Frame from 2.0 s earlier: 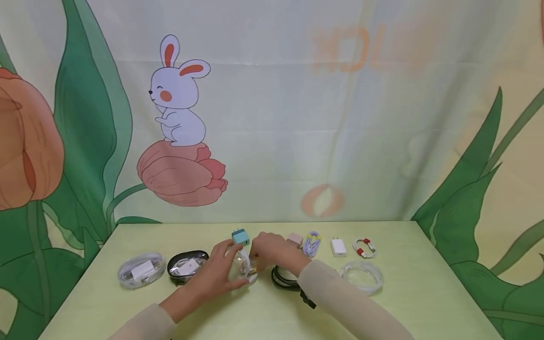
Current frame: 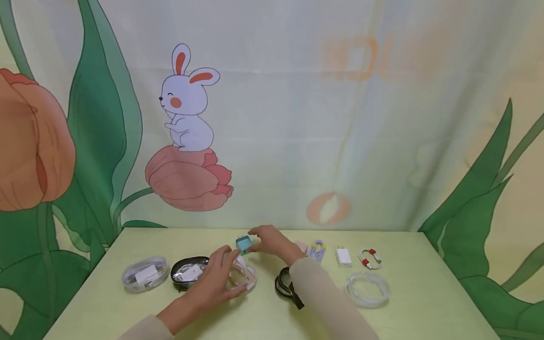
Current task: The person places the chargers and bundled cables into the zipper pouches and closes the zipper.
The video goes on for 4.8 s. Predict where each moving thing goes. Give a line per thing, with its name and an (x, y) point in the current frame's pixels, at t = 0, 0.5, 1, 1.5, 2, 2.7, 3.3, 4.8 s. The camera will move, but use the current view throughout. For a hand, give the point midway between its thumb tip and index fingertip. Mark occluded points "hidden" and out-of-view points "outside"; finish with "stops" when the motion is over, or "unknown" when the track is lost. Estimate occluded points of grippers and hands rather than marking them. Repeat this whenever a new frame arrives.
teal charger: (244, 244) (242, 243) (245, 244) (246, 243) (251, 240) (249, 245) (241, 271) (245, 277)
right hand: (244, 235) (239, 234) (241, 236) (241, 237) (246, 234) (243, 240) (242, 261) (255, 255)

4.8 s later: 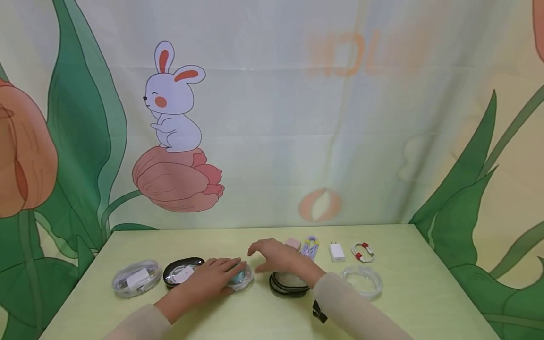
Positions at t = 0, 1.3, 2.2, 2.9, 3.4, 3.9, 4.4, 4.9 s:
clear zipper pouch with white trim: (238, 277) (237, 268) (238, 272) (238, 271) (240, 268) stops
teal charger: (239, 277) (242, 265) (239, 269) (238, 275) hidden hidden hidden hidden
right hand: (248, 254) (246, 262) (247, 267) (249, 265) (249, 258) (249, 260) (249, 252) (246, 255)

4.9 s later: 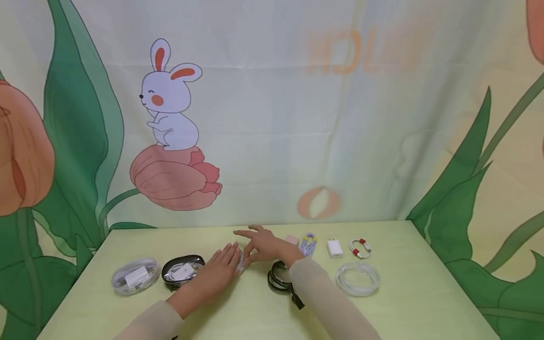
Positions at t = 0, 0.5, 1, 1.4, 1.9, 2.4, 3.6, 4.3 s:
teal charger: hidden hidden hidden (223, 254) (235, 256) (239, 252) hidden (235, 261)
left hand: (237, 252) (236, 250) (239, 255) (238, 252) (236, 249) (236, 255) (238, 258) (273, 265)
right hand: (245, 252) (246, 257) (247, 255) (245, 257) (253, 250) (267, 243) (286, 240) (300, 239)

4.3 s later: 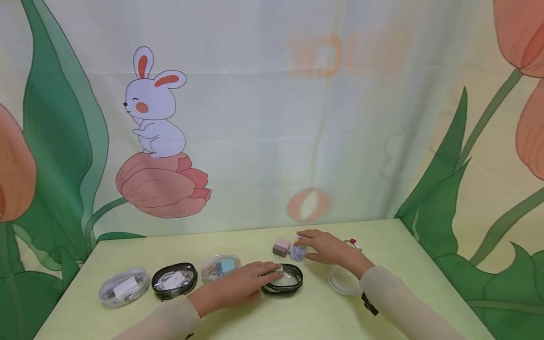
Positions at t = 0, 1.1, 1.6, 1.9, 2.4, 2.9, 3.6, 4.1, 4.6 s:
clear zipper pouch with black trim: (282, 279) (274, 277) (276, 279) (277, 280) (277, 273) stops
left hand: (265, 268) (277, 267) (278, 265) (274, 266) stops

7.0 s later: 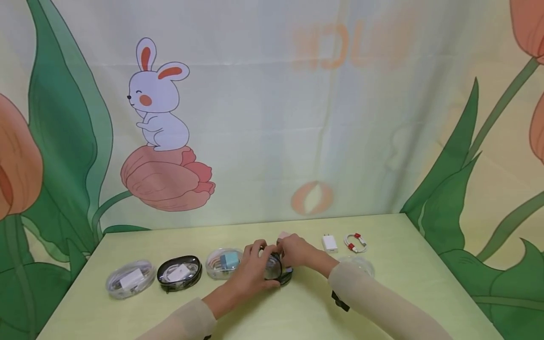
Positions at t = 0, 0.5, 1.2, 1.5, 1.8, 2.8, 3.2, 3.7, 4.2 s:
pink charger: (283, 236) (283, 236) (283, 236) (283, 236) (283, 241) (284, 241) (285, 241) (287, 241) (279, 251)
right hand: (275, 249) (272, 250) (279, 251) (272, 253) (274, 236) (275, 234) (276, 235) (277, 235) (270, 242)

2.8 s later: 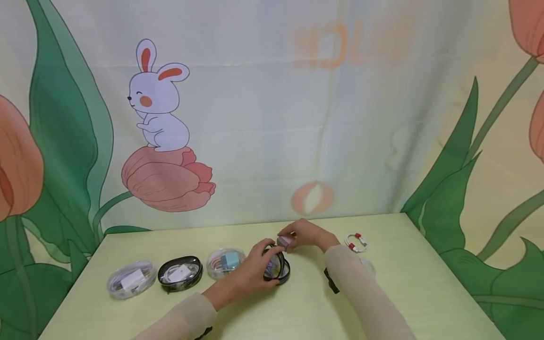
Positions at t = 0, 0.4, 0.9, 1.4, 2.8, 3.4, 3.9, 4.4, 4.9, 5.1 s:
pink charger: (285, 241) (286, 241) (287, 241) (279, 251) (277, 263) (281, 262) (283, 260) hidden hidden hidden
right hand: (276, 235) (277, 235) (278, 235) (271, 242) (286, 266) (283, 262) (286, 263) (291, 255) (286, 261) (292, 255)

